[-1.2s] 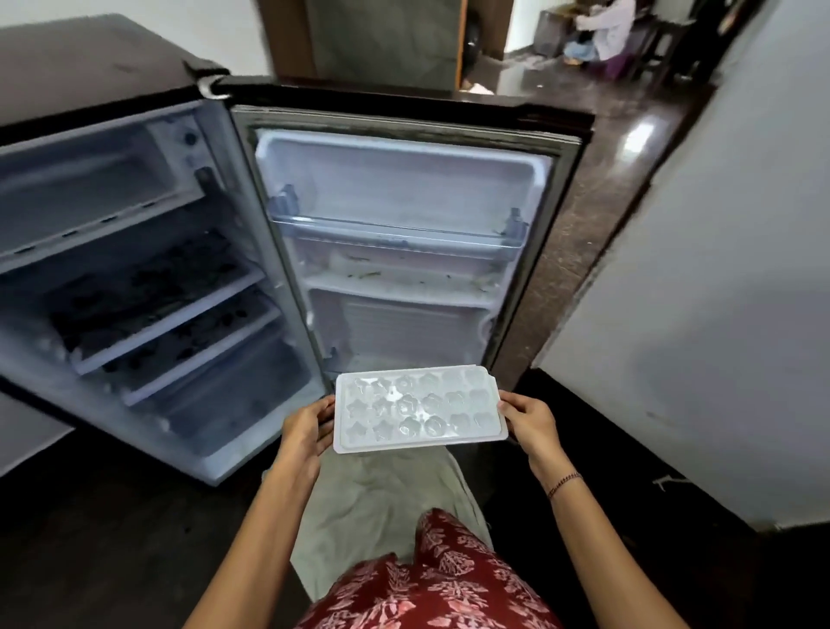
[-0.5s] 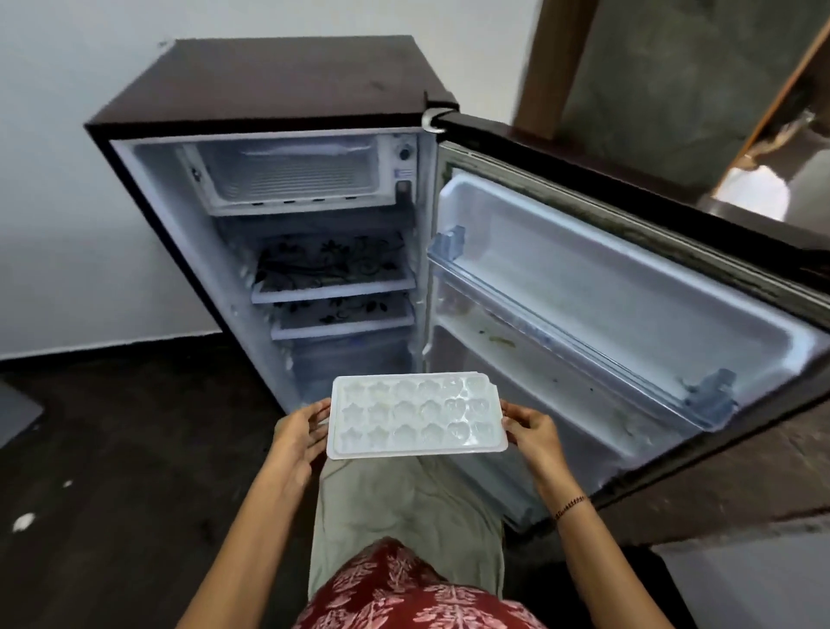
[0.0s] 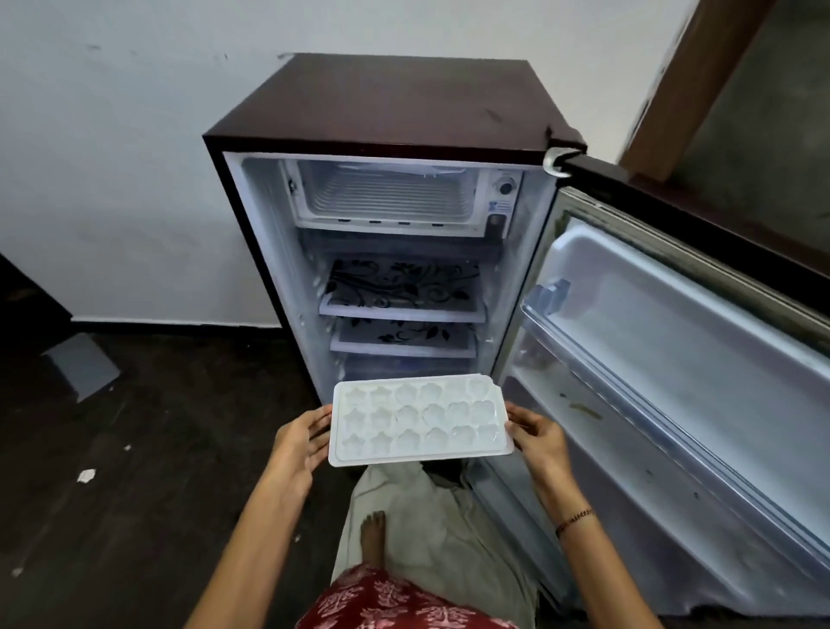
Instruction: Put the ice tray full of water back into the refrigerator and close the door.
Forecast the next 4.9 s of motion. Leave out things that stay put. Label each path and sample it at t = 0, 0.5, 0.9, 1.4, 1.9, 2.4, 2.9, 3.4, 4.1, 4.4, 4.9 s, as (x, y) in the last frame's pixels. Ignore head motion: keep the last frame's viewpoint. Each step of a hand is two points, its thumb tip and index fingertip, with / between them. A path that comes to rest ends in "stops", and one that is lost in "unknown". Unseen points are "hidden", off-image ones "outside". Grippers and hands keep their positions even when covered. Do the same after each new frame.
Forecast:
white ice cube tray: (420, 419) (384, 293) (384, 220) (388, 204) (390, 198) (392, 188) stops
left hand: (320, 414)/(336, 409) (298, 278)/(311, 280) (313, 207)/(316, 202) (327, 183)/(328, 185) (387, 220)/(371, 194) (391, 212)/(382, 186) (389, 208)/(383, 185) (374, 226)/(361, 205) (331, 320)/(318, 296) (337, 363)/(334, 344) (467, 388)/(479, 387)
right hand: (506, 425)/(506, 408) (453, 301)/(456, 294) (449, 225)/(450, 218) (445, 203)/(446, 203) (399, 230)/(420, 206) (398, 220)/(414, 194) (402, 205)/(410, 187) (387, 224)/(394, 208) (366, 307)/(379, 292) (398, 357)/(407, 342) (648, 385)/(634, 375)

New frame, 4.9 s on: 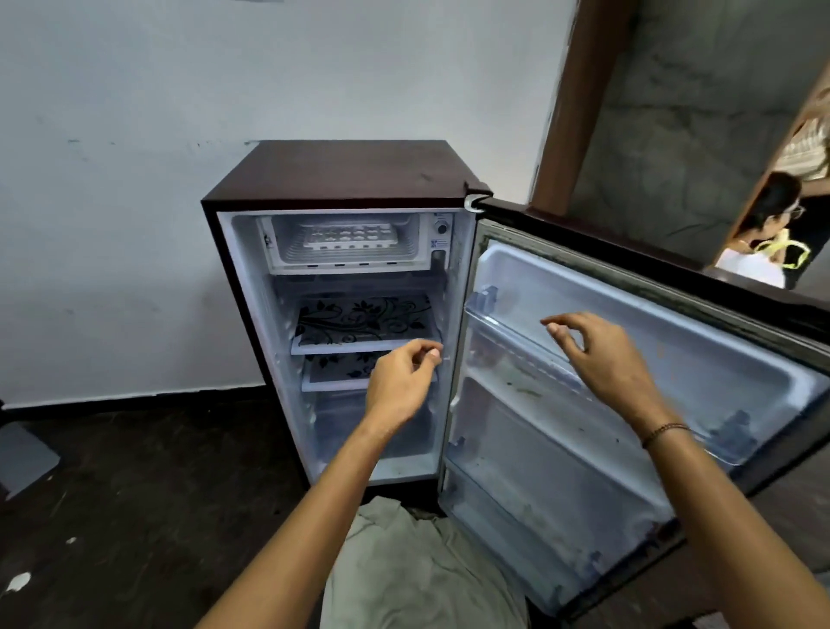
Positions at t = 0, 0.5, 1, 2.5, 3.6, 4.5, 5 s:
maroon refrigerator door: (603, 402) (641, 402) (657, 418) (436, 373) (340, 349) (339, 287) (340, 290)
left hand: (435, 350)/(443, 351) (673, 332)/(674, 329) (770, 337)/(749, 310) (357, 340)/(332, 325) (226, 321)/(173, 289) (218, 270)/(249, 310) (216, 275)/(250, 305)
right hand: (549, 325)/(543, 325) (772, 296)/(783, 282) (771, 309)/(776, 294) (382, 331)/(377, 295) (231, 361)/(243, 392) (242, 346)/(259, 314) (239, 347)/(254, 315)

